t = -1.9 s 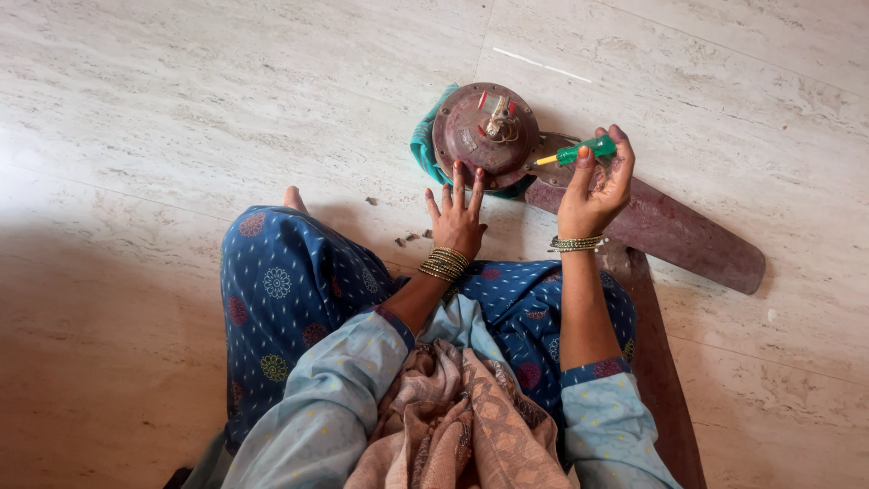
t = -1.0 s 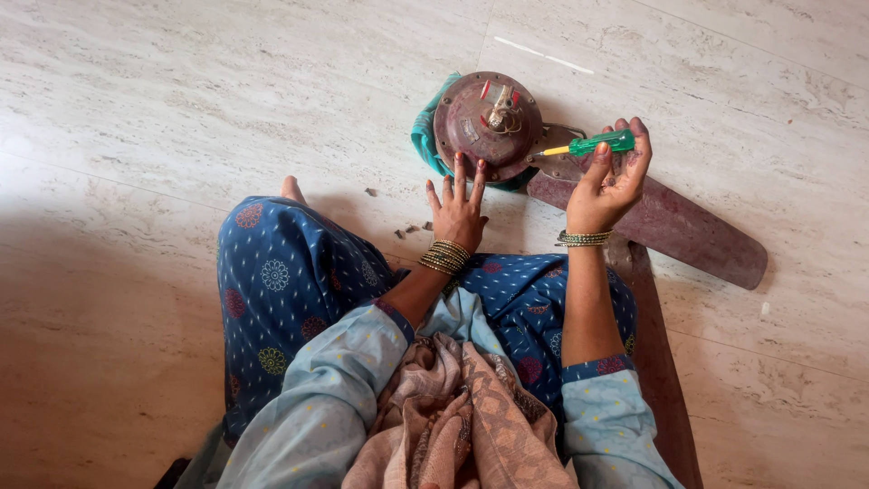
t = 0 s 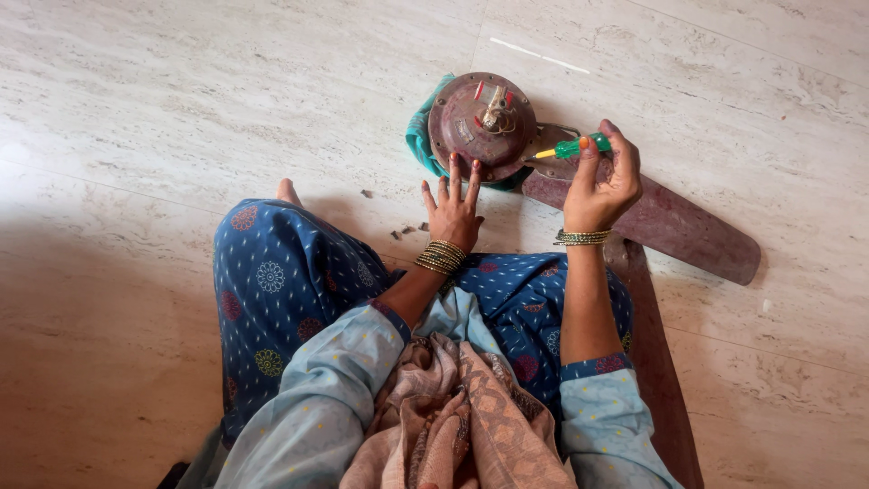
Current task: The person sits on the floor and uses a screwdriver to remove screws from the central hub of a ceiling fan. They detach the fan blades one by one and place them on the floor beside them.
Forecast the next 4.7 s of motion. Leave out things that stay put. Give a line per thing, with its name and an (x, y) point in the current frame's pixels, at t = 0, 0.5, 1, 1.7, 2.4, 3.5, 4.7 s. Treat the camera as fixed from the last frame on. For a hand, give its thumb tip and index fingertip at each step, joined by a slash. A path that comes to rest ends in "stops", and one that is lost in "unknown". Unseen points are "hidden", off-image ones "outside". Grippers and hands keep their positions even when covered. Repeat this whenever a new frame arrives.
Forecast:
green-handled screwdriver: (566, 149) (565, 149) (558, 145) (561, 144) (574, 151) (568, 151) (551, 126)
left hand: (481, 221)/(475, 161) (480, 222)/(473, 163) (478, 220)/(471, 161) (476, 221)/(473, 163) (477, 223)/(473, 163) (476, 221)/(471, 162) (558, 137)/(550, 121)
right hand: (590, 138)/(604, 125) (574, 136)/(589, 121) (574, 140)/(587, 120) (585, 134)/(597, 118) (608, 141)/(632, 117) (590, 146)/(599, 124) (560, 123)/(579, 100)

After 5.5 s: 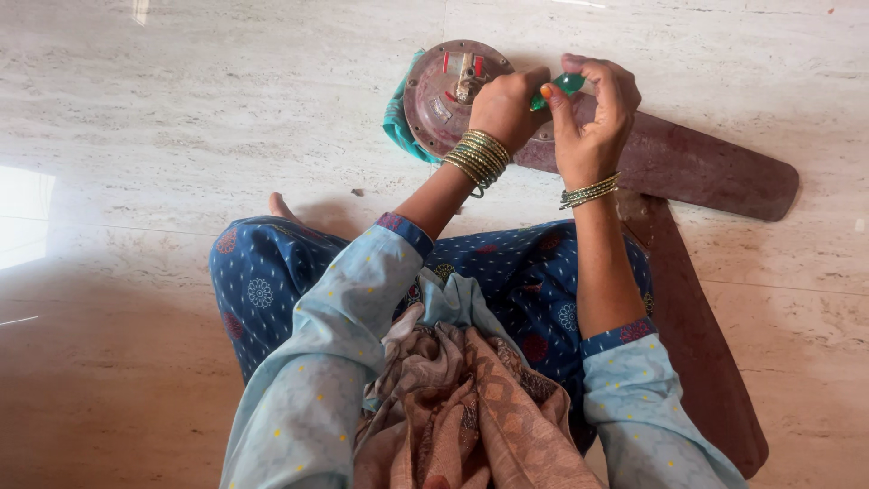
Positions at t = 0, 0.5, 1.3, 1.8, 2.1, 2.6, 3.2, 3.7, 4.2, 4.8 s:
green-handled screwdriver: (546, 95) (545, 102) (499, 84) (345, 181) (374, 172) stops
left hand: (558, 104)/(545, 88) (558, 114)/(551, 87) (519, 96)/(506, 85) (326, 162)/(346, 162) (365, 153)/(374, 158) (368, 152)/(377, 159) (369, 152)/(377, 159) stops
right hand: (547, 81)/(566, 70) (556, 82)/(567, 61) (538, 90)/(546, 74) (509, 112)/(515, 110) (505, 121)/(506, 119) (504, 124)/(505, 119) (506, 124)/(506, 120) (503, 124)/(502, 119) stops

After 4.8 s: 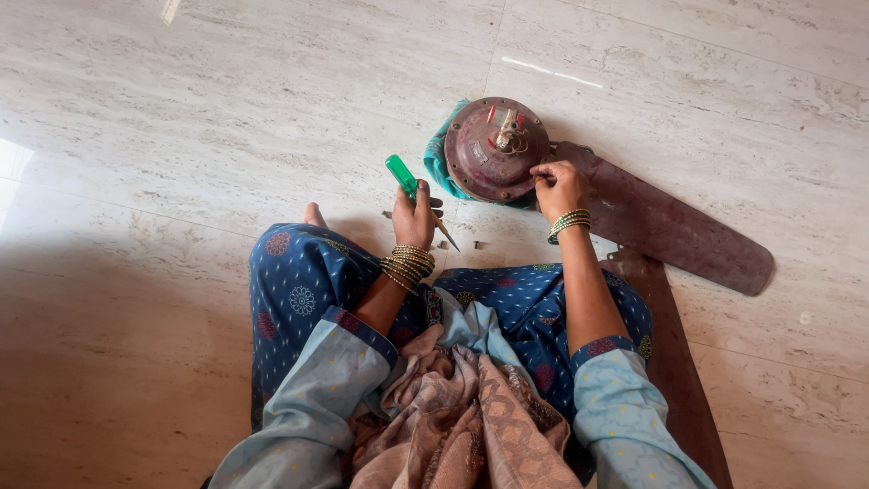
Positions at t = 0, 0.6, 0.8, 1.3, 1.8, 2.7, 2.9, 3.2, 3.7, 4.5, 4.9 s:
green-handled screwdriver: (418, 197) (419, 196) (418, 197) (420, 185) (398, 181) (499, 218) (537, 215) (555, 211) (556, 212) (548, 207) (486, 210)
maroon fan blade: (660, 221) (660, 221) (660, 221) (660, 221) (660, 221) (660, 221) (659, 212) (661, 220) (705, 333) (678, 355) (669, 341)
small metal screw: (534, 175) (535, 174) (547, 158) (473, 211) (469, 237) hidden hidden hidden hidden hidden hidden
left hand: (423, 182)/(424, 188) (423, 183)/(424, 188) (423, 183)/(424, 188) (432, 180)/(428, 181) (405, 168)/(404, 163) (512, 228)/(512, 222) (548, 228)/(548, 222) (571, 218)/(571, 216) (576, 215)/(576, 210) (566, 211)/(566, 206) (503, 197)/(501, 194)
right hand: (535, 174)/(535, 169) (540, 177)/(538, 169) (544, 160)/(549, 156) (475, 217)/(475, 210) (478, 235)/(472, 217) (568, 204)/(595, 144) (604, 149)/(612, 138) (630, 161)/(629, 160) (690, 261)/(689, 256) (631, 299)/(680, 269) (618, 319)/(643, 269)

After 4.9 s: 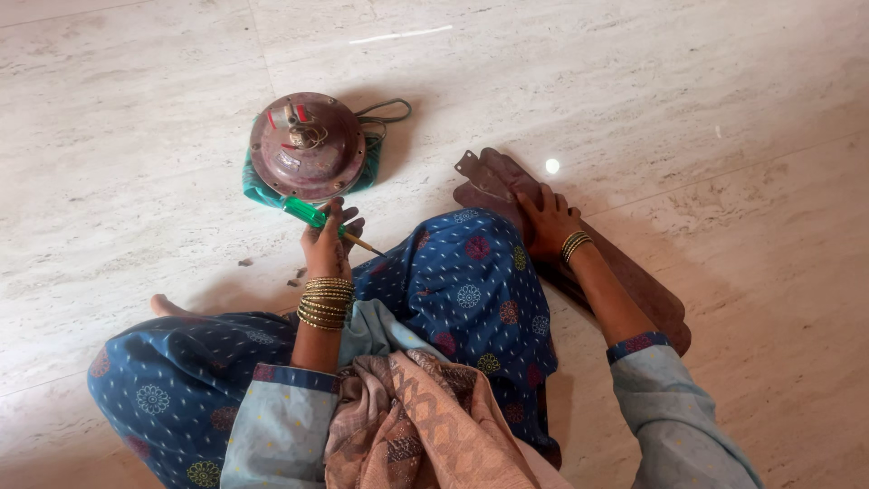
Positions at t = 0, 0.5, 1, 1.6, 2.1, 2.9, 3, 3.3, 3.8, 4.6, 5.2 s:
green-handled screwdriver: (330, 225) (324, 239) (285, 262) (270, 284) (341, 230) (347, 209) (343, 208) stops
maroon fan blade: (576, 244) (559, 215) (565, 205) (572, 209) stops
left hand: (335, 206)/(338, 201) (326, 221)/(331, 217) (274, 242)/(281, 239) (296, 267)/(292, 249) (332, 254)/(271, 218) (344, 209)/(352, 205) (343, 211)/(349, 204) (338, 212)/(344, 208) (339, 204)/(345, 206) (339, 201)/(348, 202) (343, 197)/(353, 195)
right hand: (519, 251)/(519, 193) (500, 234)/(486, 167) (506, 220)/(496, 153) (295, 301)/(271, 275) (366, 247)/(358, 237) (342, 234)/(331, 232) (338, 226)/(325, 229) (340, 227)/(325, 238) (339, 222)/(327, 234) (339, 217)/(327, 234) (343, 218)/(334, 235)

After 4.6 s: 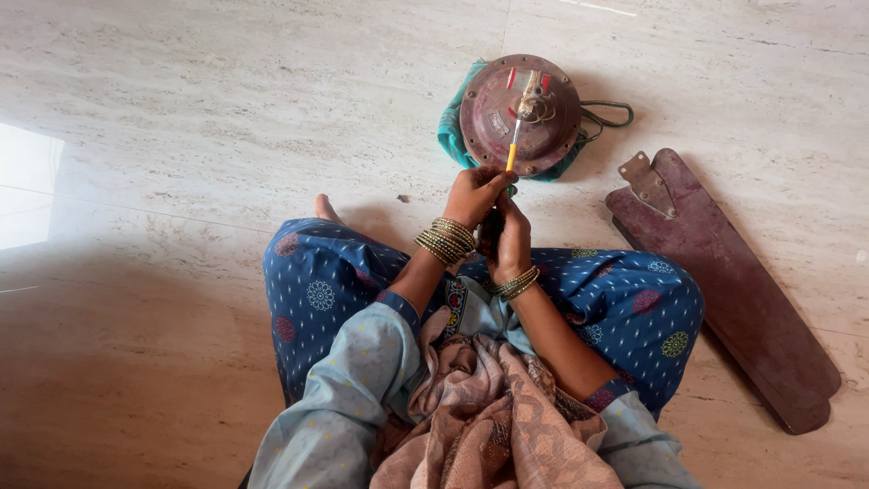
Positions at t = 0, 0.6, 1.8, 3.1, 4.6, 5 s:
right hand: (508, 192)/(489, 203) (507, 193)/(490, 205) (515, 191)/(501, 193) (530, 187)/(505, 204) (517, 185)/(498, 192) (503, 195)/(494, 191)

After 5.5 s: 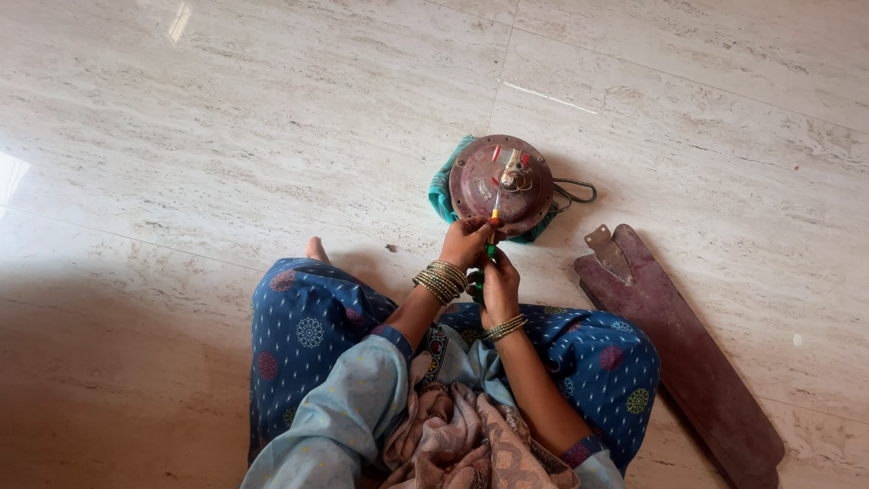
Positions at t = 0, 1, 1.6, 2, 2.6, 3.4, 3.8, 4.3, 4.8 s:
green-handled screwdriver: (492, 239) (510, 237) (499, 241) (505, 241) (504, 238) (501, 238) (513, 241) (504, 230) (514, 227)
left hand: (491, 222)/(500, 225) (478, 204)/(492, 221) (483, 207)/(496, 222) (475, 204)/(495, 221) (477, 205)/(496, 225) (478, 205)/(497, 225) (478, 205)/(497, 225) (502, 226)/(506, 228) (500, 219)/(507, 225)
right hand: (487, 250)/(480, 245) (502, 242)/(504, 236) (497, 245)/(493, 240) (498, 246)/(500, 240) (500, 241)/(498, 236) (498, 243)/(494, 238) (511, 246)/(501, 247) (506, 240)/(493, 238) (514, 227)/(507, 223)

